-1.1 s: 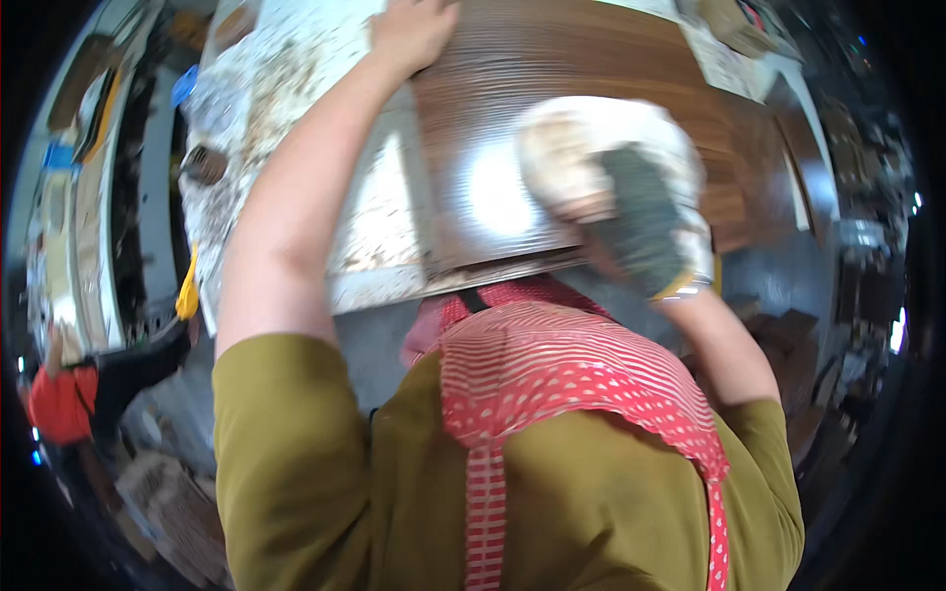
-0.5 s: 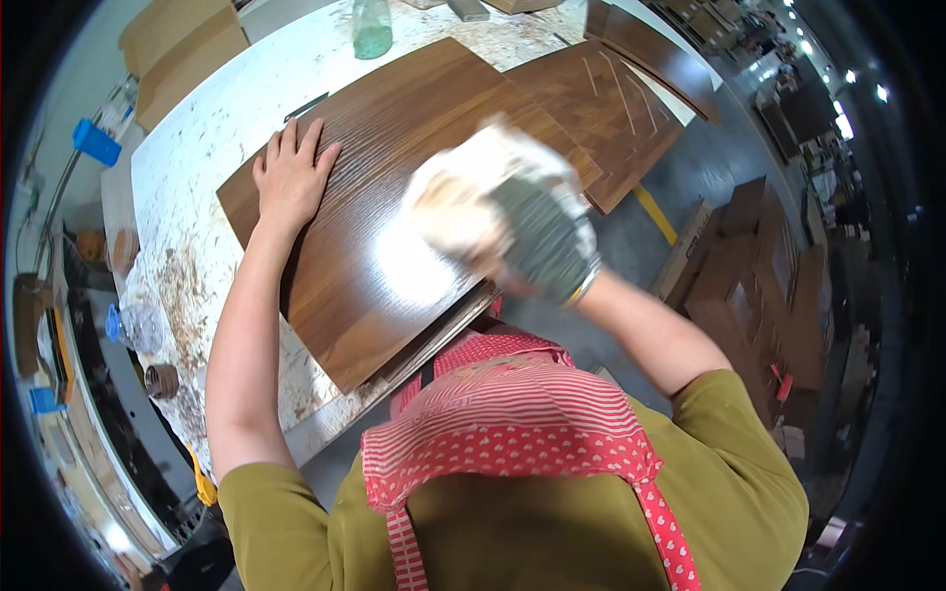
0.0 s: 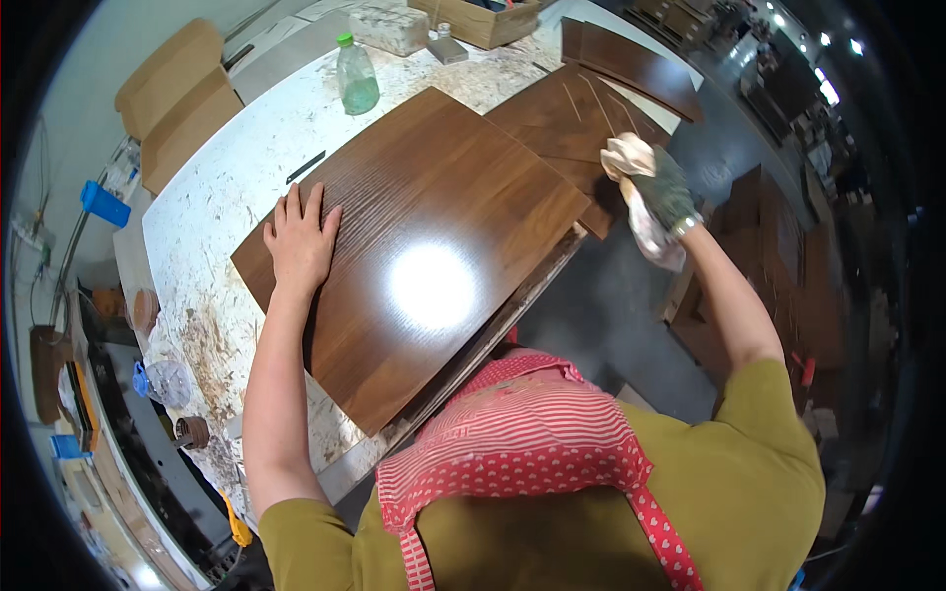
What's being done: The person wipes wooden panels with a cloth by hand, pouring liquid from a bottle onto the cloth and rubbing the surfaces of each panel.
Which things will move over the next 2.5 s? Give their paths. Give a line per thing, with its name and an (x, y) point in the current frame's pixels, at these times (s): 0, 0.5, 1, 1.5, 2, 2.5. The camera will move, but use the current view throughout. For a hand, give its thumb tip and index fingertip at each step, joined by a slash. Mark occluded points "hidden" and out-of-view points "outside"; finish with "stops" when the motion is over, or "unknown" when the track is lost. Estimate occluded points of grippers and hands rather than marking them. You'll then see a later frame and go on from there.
stained white cloth: (633, 174) (605, 163) (547, 191) (496, 172) (388, 146) (429, 75)
large glossy brown wooden panel: (414, 244) (406, 236) (396, 232) stops
left hand: (336, 213)/(316, 186) (471, 295)/(459, 235) stops
right hand: (618, 170)/(621, 154) (601, 172)/(602, 151) (578, 226)/(584, 184) (507, 210)/(497, 163) (411, 135)/(394, 123) (425, 88)/(411, 72)

